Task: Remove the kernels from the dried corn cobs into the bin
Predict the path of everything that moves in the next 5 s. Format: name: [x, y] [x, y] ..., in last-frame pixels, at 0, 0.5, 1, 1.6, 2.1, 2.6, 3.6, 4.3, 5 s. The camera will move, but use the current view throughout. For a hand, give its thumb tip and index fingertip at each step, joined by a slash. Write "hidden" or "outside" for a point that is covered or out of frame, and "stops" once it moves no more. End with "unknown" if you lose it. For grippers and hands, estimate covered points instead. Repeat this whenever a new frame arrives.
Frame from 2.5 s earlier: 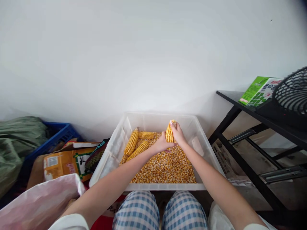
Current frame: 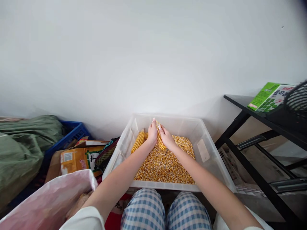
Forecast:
dried yellow corn cob: [160, 137] [162, 136] [159, 138] [160, 137] [162, 138] [159, 136] [163, 138] [179, 134] [180, 135]
left hand: [155, 119]/[159, 124] [155, 120]/[159, 124] [152, 122]/[156, 126] [156, 122]/[159, 126] [158, 121]/[161, 126] [155, 120]/[157, 124] [160, 119]/[163, 122] [178, 145]/[174, 137] [182, 149]/[180, 141]
right hand: [159, 127]/[158, 124] [163, 128]/[158, 126] [162, 130]/[158, 131] [162, 131]/[162, 134] [166, 130]/[164, 133] [162, 132]/[159, 130] [164, 127]/[161, 126] [197, 120]/[186, 123] [197, 119]/[189, 124]

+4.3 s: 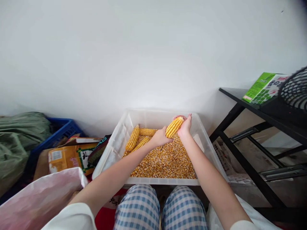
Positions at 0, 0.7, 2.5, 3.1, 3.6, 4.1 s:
dried yellow corn cob: [173, 128] [174, 130] [158, 122] [174, 129] [173, 129] [162, 125]
left hand: [172, 140]/[169, 132] [176, 144]/[175, 136] [166, 121]/[160, 119] [173, 137]/[169, 129] [175, 140]/[170, 133] [163, 134]/[163, 128]
right hand: [192, 114]/[181, 118] [192, 113]/[183, 118] [172, 118]/[168, 121] [189, 115]/[181, 118] [188, 115]/[179, 119] [170, 116]/[166, 117]

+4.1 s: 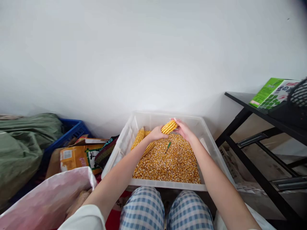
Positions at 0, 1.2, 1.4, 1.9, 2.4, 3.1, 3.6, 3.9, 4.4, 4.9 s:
left hand: [168, 137]/[169, 130] [163, 139]/[166, 135] [164, 139]/[165, 134] [164, 137]/[163, 129] [164, 137]/[163, 129] [163, 137]/[162, 128] [161, 136]/[162, 128] [164, 135]/[164, 127] [165, 135]/[163, 126] [164, 137]/[163, 129]
right hand: [176, 119]/[171, 120] [173, 123]/[169, 124] [174, 122]/[169, 125] [173, 122]/[169, 125] [174, 123]/[171, 124] [174, 122]/[171, 129] [174, 122]/[170, 128] [174, 123]/[170, 127] [176, 122]/[170, 123] [174, 123]/[171, 131]

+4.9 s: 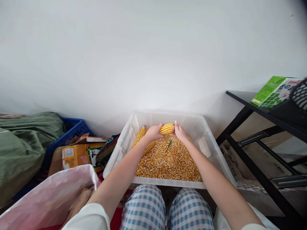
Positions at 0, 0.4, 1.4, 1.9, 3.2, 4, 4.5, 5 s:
left hand: [164, 135]/[164, 128] [162, 133]/[163, 125] [160, 131]/[163, 126] [160, 130]/[163, 124] [167, 136]/[166, 127] [170, 138]/[168, 129] stops

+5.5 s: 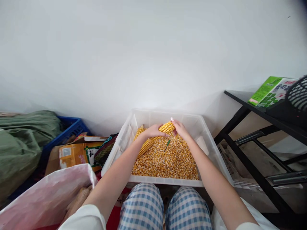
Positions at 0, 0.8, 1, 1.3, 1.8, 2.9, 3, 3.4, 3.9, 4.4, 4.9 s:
dried yellow corn cob: [165, 129] [166, 132] [164, 132] [162, 133] [161, 132] [161, 134] [161, 134] [163, 131] [176, 131] stops
left hand: [167, 136]/[166, 130] [170, 129]/[172, 132] [170, 131]/[172, 132] [168, 137]/[170, 135] [166, 138]/[169, 134] [164, 140]/[166, 136] [164, 140]/[166, 137] [168, 133]/[170, 131] [177, 141]/[173, 129] [177, 140]/[173, 132] [178, 141]/[174, 132]
right hand: [173, 119]/[170, 125] [178, 116]/[172, 124] [173, 118]/[172, 126] [170, 123]/[171, 131] [173, 119]/[170, 131] [168, 124]/[167, 134] [169, 124]/[167, 132] [172, 122]/[171, 123] [191, 118]/[180, 122] [186, 116]/[178, 121] [192, 118]/[183, 122]

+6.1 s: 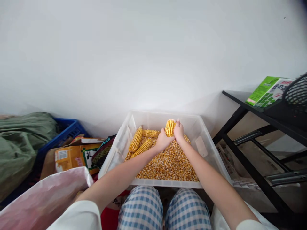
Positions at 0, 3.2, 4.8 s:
dried yellow corn cob: [169, 129] [171, 117] [160, 123]
left hand: [174, 137]/[168, 133] [170, 113]/[172, 109] [162, 113]/[163, 115]

